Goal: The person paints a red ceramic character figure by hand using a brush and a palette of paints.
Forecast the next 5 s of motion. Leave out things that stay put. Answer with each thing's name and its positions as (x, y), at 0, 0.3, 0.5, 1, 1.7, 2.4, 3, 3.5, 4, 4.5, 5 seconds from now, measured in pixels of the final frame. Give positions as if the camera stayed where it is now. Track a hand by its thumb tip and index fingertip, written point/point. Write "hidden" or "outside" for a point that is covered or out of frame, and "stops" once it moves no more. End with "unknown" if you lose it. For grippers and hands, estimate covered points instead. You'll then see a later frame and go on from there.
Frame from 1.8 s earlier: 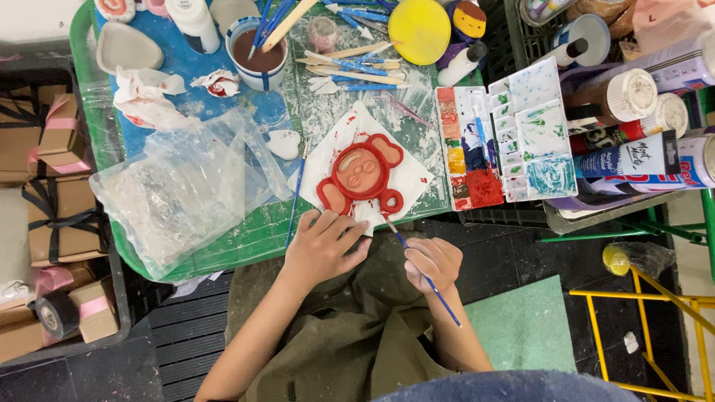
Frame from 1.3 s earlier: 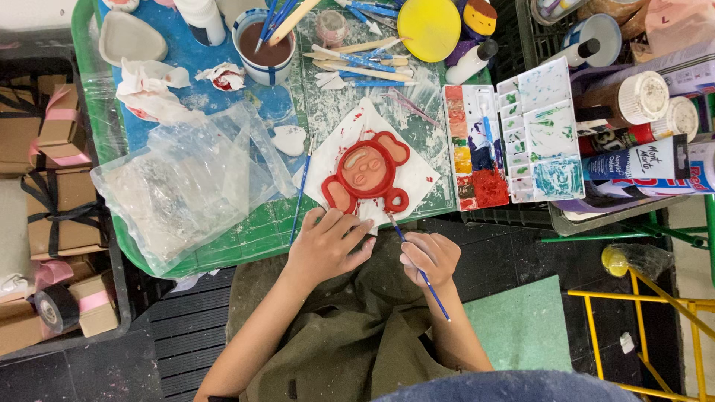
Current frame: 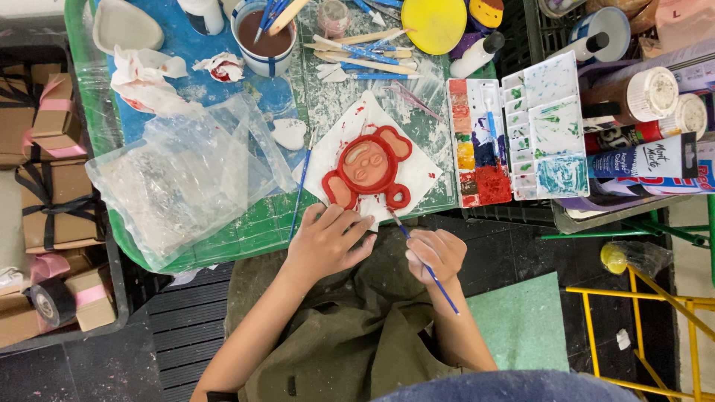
blue paintbrush with red-stained tip: (425, 264) (421, 259) (423, 252) (436, 239) (450, 249) (448, 247) (460, 201) (472, 203) (444, 223) (441, 237) (432, 226)
right hand: (407, 248)/(411, 239) (397, 242)/(404, 232) (395, 236)/(405, 227) (413, 222)/(417, 218) (434, 232)/(428, 228) (433, 235)/(431, 231) (447, 192)/(437, 196) (463, 196)/(451, 199) (426, 208)/(420, 209) (424, 225)/(419, 225) (412, 212)/(412, 211)

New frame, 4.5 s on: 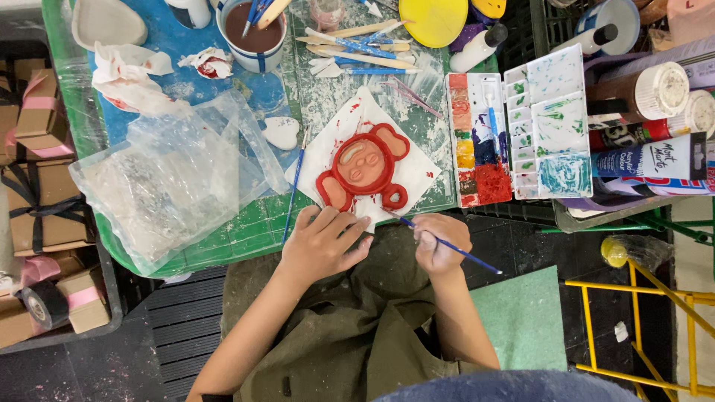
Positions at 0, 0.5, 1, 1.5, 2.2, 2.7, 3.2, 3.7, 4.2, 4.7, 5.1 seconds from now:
blue paintbrush with red-stained tip: (442, 241) (434, 230) (462, 238) (455, 255) (456, 193) (444, 177) (430, 174) (464, 204) (461, 191) (398, 115) (448, 141)
white paint-stained paper towel: (364, 156) (364, 156) (364, 156) (364, 156) (363, 163) (361, 163) (355, 164) (364, 171) (364, 171) (365, 173) (370, 173)
left hand: (367, 237)/(365, 220) (367, 237)/(364, 221) (367, 236)/(364, 220) (364, 231)/(364, 220) (348, 234)/(355, 227) (326, 242)/(332, 234) (321, 238)/(328, 228) (323, 235)/(318, 231) (331, 237)/(327, 223) (322, 234)/(328, 225) (309, 203)/(311, 199)
right hand: (425, 229)/(420, 228) (413, 216)/(412, 214) (440, 225)/(432, 220) (438, 241)/(434, 236) (433, 197)/(436, 196) (432, 185)/(434, 182) (416, 176)/(425, 177) (434, 204)/(444, 206) (442, 180)/(448, 168) (385, 119)/(392, 105) (424, 138)/(440, 127)

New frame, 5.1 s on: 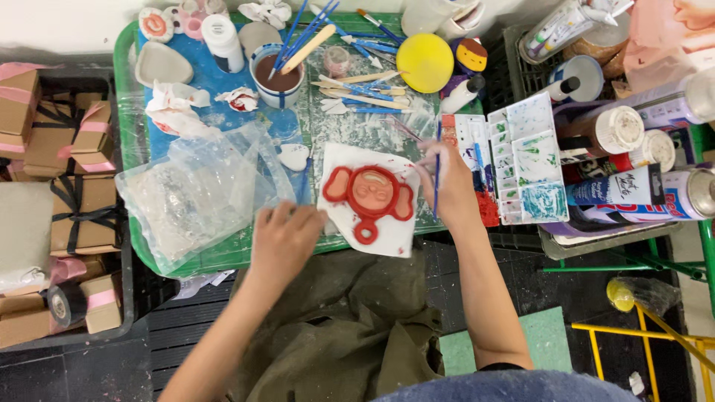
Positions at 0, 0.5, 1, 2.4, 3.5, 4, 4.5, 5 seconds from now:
blue paintbrush with red-stained tip: (437, 168) (457, 223) (478, 275) (446, 275) (421, 244) (411, 222) (407, 219) (398, 215)
red ceramic character figure: (372, 191) (384, 186) (393, 189) stops
white paint-stained paper towel: (371, 195) (379, 190) (388, 190) stops
left hand: (317, 219)/(319, 216) (343, 152)/(337, 157) (351, 190)/(353, 178) (333, 238)/(337, 223) (322, 222)/(320, 210) (319, 228)/(330, 209) (319, 229)/(333, 214) (322, 228)/(334, 214)
right hand: (417, 165)/(429, 155) (430, 217)/(452, 216) (469, 260)/(465, 243) (425, 254)/(424, 251) (402, 231)/(403, 228) (393, 210)/(391, 206) (386, 208)/(384, 203) (378, 205)/(382, 202)

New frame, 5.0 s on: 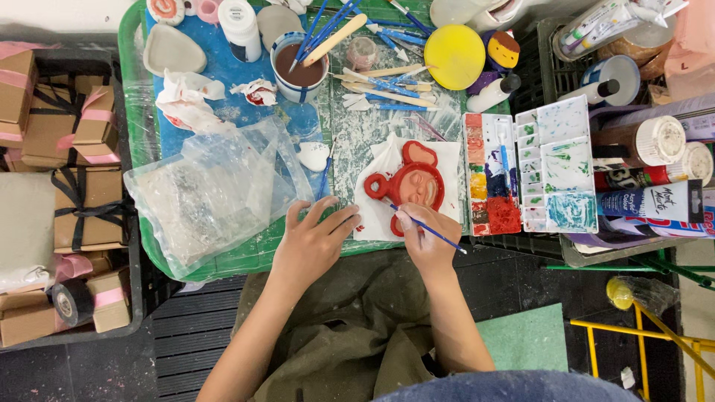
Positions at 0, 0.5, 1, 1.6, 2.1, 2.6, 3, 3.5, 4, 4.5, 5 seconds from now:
blue paintbrush with red-stained tip: (421, 223) (427, 224) (435, 226) (420, 231) (419, 240) (423, 237) (424, 231) (412, 232) (408, 218) (520, 244) (432, 228)
right hand: (401, 211)/(405, 208) (408, 209)/(410, 207) (414, 208)/(415, 206) (400, 211)/(403, 212) (395, 217)/(401, 217) (404, 214)/(407, 216) (402, 211)/(403, 211) (389, 211)/(394, 212) (387, 203)/(394, 203) (505, 229)/(505, 222) (409, 214)/(415, 210)

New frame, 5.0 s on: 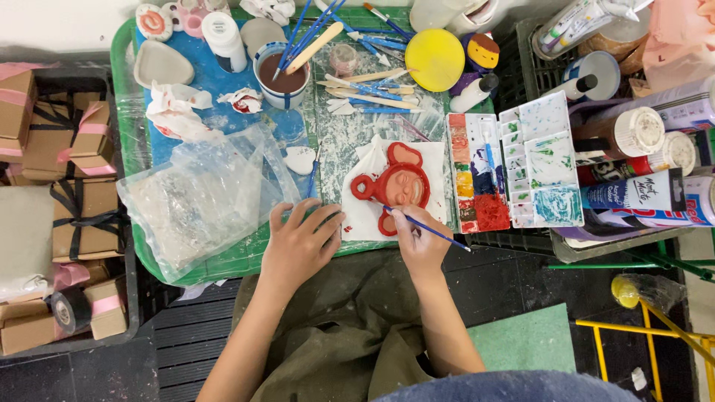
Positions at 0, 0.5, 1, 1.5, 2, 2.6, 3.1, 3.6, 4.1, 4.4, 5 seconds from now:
blue paintbrush with red-stained tip: (420, 224) (419, 215) (419, 223) (428, 202) (412, 179) (404, 211) (427, 205) (404, 206) (504, 243) (459, 235) (485, 212)
left hand: (335, 229)/(338, 218) (337, 228)/(339, 216) (337, 228)/(338, 215) (337, 228)/(338, 216) (337, 228)/(337, 216) (337, 228)/(337, 216) (337, 229)/(338, 217) (338, 227)/(338, 215) (351, 240)/(350, 226) (357, 242)/(359, 234) (362, 252)/(361, 244)
right hand: (397, 211)/(402, 207) (398, 199)/(403, 197) (398, 208)/(400, 206) (405, 189)/(409, 186) (390, 173)/(393, 175) (382, 197)/(383, 198) (403, 188)/(396, 187) (386, 197)/(382, 193) (487, 224)/(489, 214) (434, 231)/(446, 231) (470, 199)/(461, 194)

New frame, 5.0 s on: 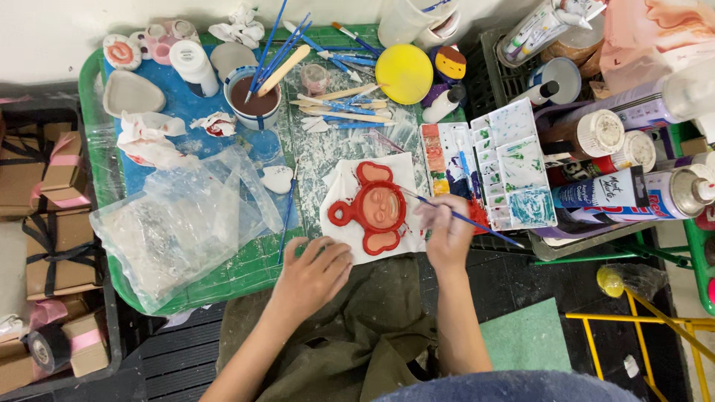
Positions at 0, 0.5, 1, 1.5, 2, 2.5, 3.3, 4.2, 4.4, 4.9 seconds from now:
blue paintbrush with red-stained tip: (463, 218) (429, 201) (428, 201) (436, 195) (434, 191) (435, 197) (434, 202) (430, 210) (449, 213) (427, 276)
left hand: (347, 267)/(345, 259) (333, 253)/(330, 240) (331, 254)/(329, 239) (331, 252)/(329, 240) (331, 253)/(328, 239) (331, 253)/(328, 241) (329, 253)/(327, 240) (330, 251)/(327, 240) (331, 250)/(328, 239) (325, 247)/(329, 233)
right hand: (447, 207)/(439, 202) (411, 193)/(401, 194) (405, 189)/(396, 191) (417, 188)/(405, 189) (416, 186)/(405, 189) (416, 191)/(407, 193) (412, 192)/(401, 194) (415, 199)/(410, 199) (424, 199)/(419, 198) (418, 262)/(422, 259)

